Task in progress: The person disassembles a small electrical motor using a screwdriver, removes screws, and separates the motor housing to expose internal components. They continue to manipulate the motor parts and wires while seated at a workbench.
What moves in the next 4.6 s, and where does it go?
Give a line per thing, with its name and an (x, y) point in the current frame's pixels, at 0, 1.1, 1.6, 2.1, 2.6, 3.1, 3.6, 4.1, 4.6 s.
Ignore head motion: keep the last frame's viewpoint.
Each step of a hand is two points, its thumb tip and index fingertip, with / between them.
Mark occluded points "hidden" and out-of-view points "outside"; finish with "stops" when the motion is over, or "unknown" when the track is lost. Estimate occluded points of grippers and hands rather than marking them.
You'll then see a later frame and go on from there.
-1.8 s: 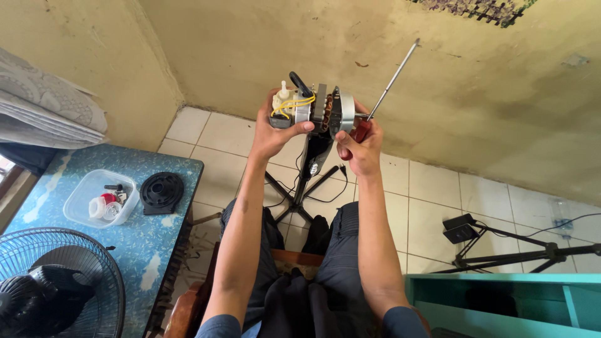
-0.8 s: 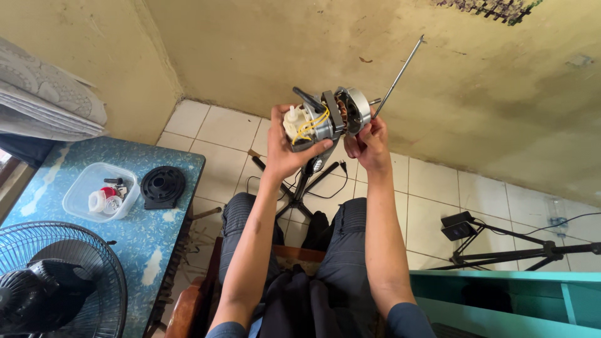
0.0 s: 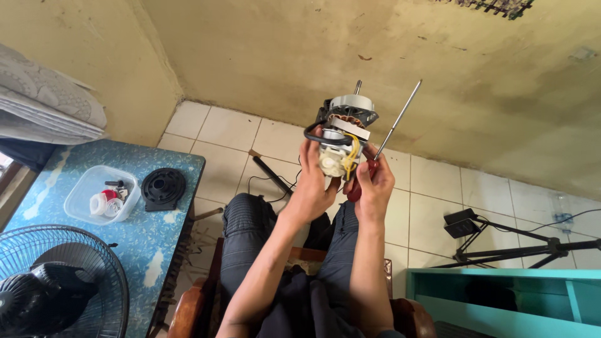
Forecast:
red-handled screwdriver: (383, 146) (392, 153) (385, 156) (391, 152) (410, 144) (418, 141) (419, 145) (429, 159) (432, 159)
electric fan motor with wires: (347, 132) (359, 133) (355, 132) (353, 132) (368, 136) (385, 134) stops
left hand: (337, 180)/(315, 130) (337, 141)/(327, 95) (332, 142)/(330, 99) (332, 141)/(321, 103) (341, 145)/(320, 110) (353, 147)/(327, 113) (353, 147)/(327, 114) (353, 143)/(358, 117) (360, 137)/(359, 115)
right hand: (361, 163)/(363, 144) (344, 169)/(370, 151) (336, 163)/(362, 152) (345, 166)/(367, 145) (376, 174)/(387, 143) (406, 171)/(400, 148) (408, 171)/(399, 153) (397, 172)/(408, 149) (394, 172)/(408, 149)

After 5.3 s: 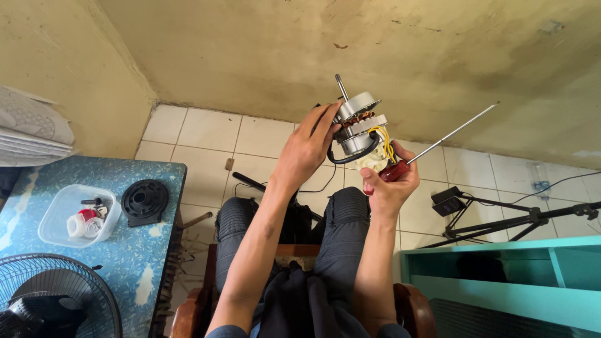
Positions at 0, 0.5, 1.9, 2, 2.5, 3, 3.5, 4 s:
red-handled screwdriver: (421, 155) (416, 156) (395, 144) (394, 142) (366, 131) (370, 140) (359, 151) (371, 160)
electric fan motor with wires: (361, 130) (365, 133) (348, 124) (346, 122) (319, 107) (326, 112) (323, 117) (328, 121)
black pedestal fan stand: hidden hidden (308, 174) (307, 171) (291, 158) (297, 161) (302, 169) (301, 168)
left hand: (338, 127)/(339, 102) (347, 150)/(346, 121) (337, 106)/(340, 97) (329, 101)/(332, 93) (302, 79)/(291, 59) (325, 135)/(309, 89) (313, 140)/(305, 100) (324, 154)/(315, 109)
right hand: (363, 169)/(391, 145) (359, 171)/(386, 148) (354, 163)/(369, 134) (346, 162)/(368, 134) (308, 147)/(339, 124) (312, 151)/(342, 133) (323, 165)/(337, 144) (342, 164)/(344, 154)

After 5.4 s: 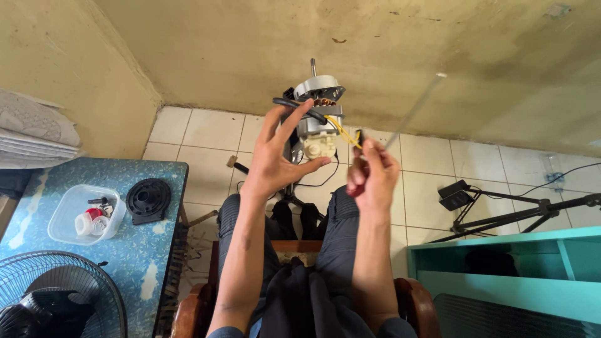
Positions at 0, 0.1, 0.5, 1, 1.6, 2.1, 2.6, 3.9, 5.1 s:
red-handled screwdriver: (393, 139) (407, 142) (400, 126) (382, 141) (345, 172) (341, 180) (342, 181) (345, 177) (341, 151)
electric fan motor with wires: (319, 115) (320, 116) (320, 114) (322, 112) (320, 90) (321, 92) (322, 95) (320, 87) (319, 67)
black pedestal fan stand: (290, 160) (290, 160) (290, 160) (285, 158) (283, 171) (287, 164) stops
left hand: (328, 161)/(308, 102) (329, 165)/(313, 107) (330, 166)/(313, 104) (322, 152)/(320, 118) (319, 121)/(319, 95) (322, 123)/(321, 98) (322, 127)/(309, 98) (322, 119)/(323, 103) (322, 96)/(321, 80)
right hand: (370, 145)/(361, 142) (380, 142)/(374, 138) (380, 120)/(371, 116) (380, 154)/(369, 146) (348, 187)/(339, 194) (344, 187)/(335, 198) (345, 190)/(335, 201) (349, 180)/(340, 191) (346, 155)/(334, 165)

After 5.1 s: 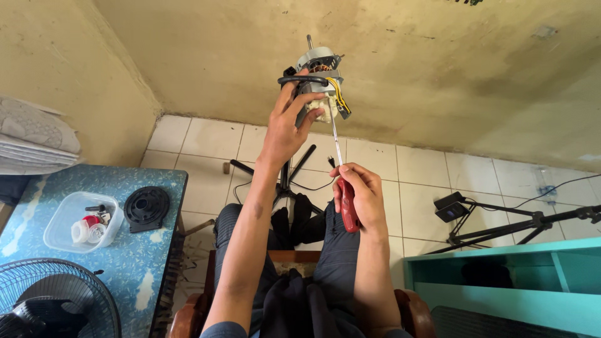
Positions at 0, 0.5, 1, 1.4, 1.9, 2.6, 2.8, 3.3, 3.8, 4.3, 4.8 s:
left hand: (321, 111)/(321, 95) (322, 111)/(318, 86) (321, 112)/(320, 90) (323, 112)/(322, 90) (324, 110)/(324, 89) (327, 136)/(323, 134) (344, 139)/(341, 142) (342, 137)/(345, 140) (340, 132)/(344, 136) stops
right hand: (344, 168)/(332, 177) (344, 169)/(332, 177) (344, 169)/(334, 177) (349, 165)/(336, 172) (346, 161)/(332, 166) (350, 168)/(345, 160) (347, 170)/(346, 158) (359, 170)/(338, 178) (361, 180)/(341, 178) (361, 178)/(350, 168) (358, 176)/(355, 159)

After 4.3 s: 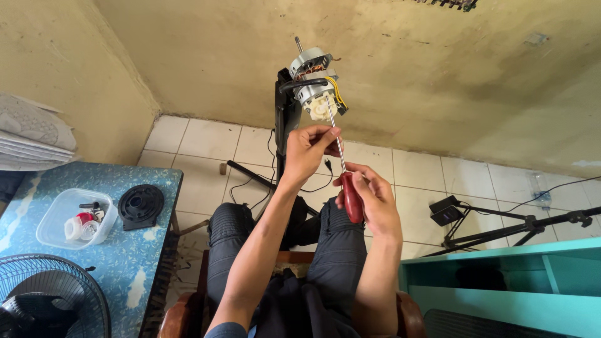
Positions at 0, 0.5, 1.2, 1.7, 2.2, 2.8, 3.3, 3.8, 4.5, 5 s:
left hand: (335, 129)/(340, 136) (338, 131)/(341, 135) (337, 130)/(341, 134) (330, 130)/(337, 129) (328, 131)/(338, 130) (334, 131)/(336, 126) (337, 131)/(338, 120) (326, 127)/(331, 121) (323, 129)/(316, 121) (326, 126)/(315, 124)
right hand: (355, 177)/(345, 168) (352, 175)/(349, 159) (341, 173)/(351, 150) (351, 120)/(349, 119) (328, 100)/(330, 102) (326, 98)/(328, 101) (322, 96)/(328, 97) (319, 97)/(326, 98) (329, 93)/(327, 100) (323, 97)/(328, 100)

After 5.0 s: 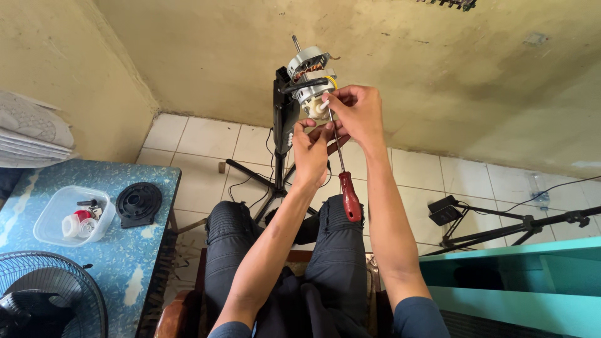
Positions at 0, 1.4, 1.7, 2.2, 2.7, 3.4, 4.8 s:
red-handled screwdriver: (342, 164) (331, 175) (325, 179) (294, 152) (211, 172) (63, 268) (92, 280)
small metal screw: hidden (334, 105) (346, 103) (310, 105) (214, 116) (74, 217) (88, 245)
left hand: (328, 124)/(317, 122) (332, 139)/(321, 141) (328, 147)/(317, 146) (292, 129)/(305, 105) (201, 144)/(201, 117) (22, 244)/(13, 228) (60, 252)/(61, 238)
right hand: (326, 95)/(331, 98) (338, 102)/(339, 103) (350, 101)/(347, 101) (314, 111)/(314, 113) (217, 122)/(218, 116) (78, 212)/(76, 214) (93, 242)/(87, 240)

